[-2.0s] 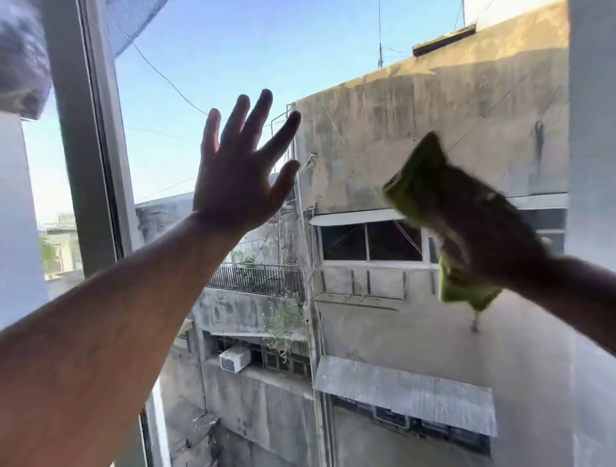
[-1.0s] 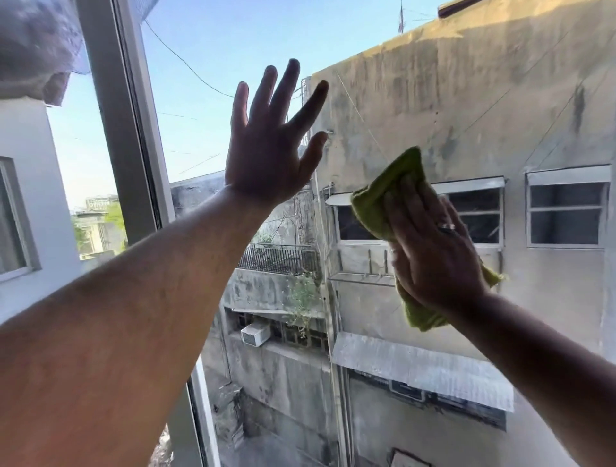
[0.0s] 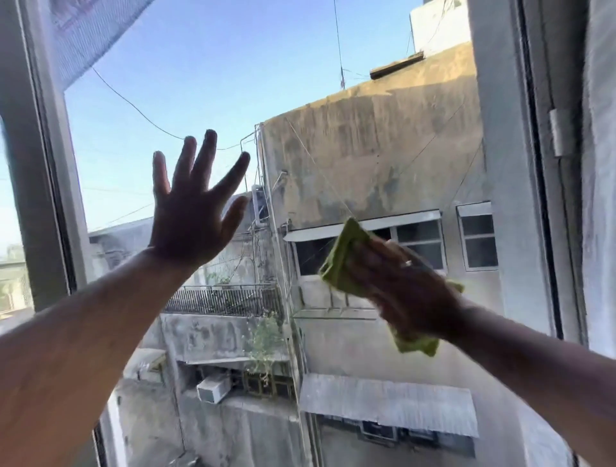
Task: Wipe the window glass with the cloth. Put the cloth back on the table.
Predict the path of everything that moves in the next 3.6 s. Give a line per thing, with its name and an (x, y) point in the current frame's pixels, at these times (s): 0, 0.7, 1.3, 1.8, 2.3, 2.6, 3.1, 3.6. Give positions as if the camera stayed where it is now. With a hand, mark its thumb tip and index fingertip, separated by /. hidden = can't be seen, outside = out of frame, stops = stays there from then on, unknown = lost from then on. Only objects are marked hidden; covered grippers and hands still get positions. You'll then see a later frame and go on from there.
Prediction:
green folded cloth: (387, 287) (423, 235) (464, 223) (427, 222) (325, 358) (335, 367) outside hidden
left hand: (243, 194)/(238, 154) (248, 191)/(245, 154) (248, 192)/(245, 154) (249, 195)/(244, 156) (246, 233)/(242, 191) (304, 368)/(275, 339) outside unknown
right hand: (374, 288)/(350, 255) (404, 236)/(391, 194) (446, 216)/(463, 175) (413, 228)/(390, 194) (321, 394)/(280, 366) (318, 375)/(314, 335) outside unknown

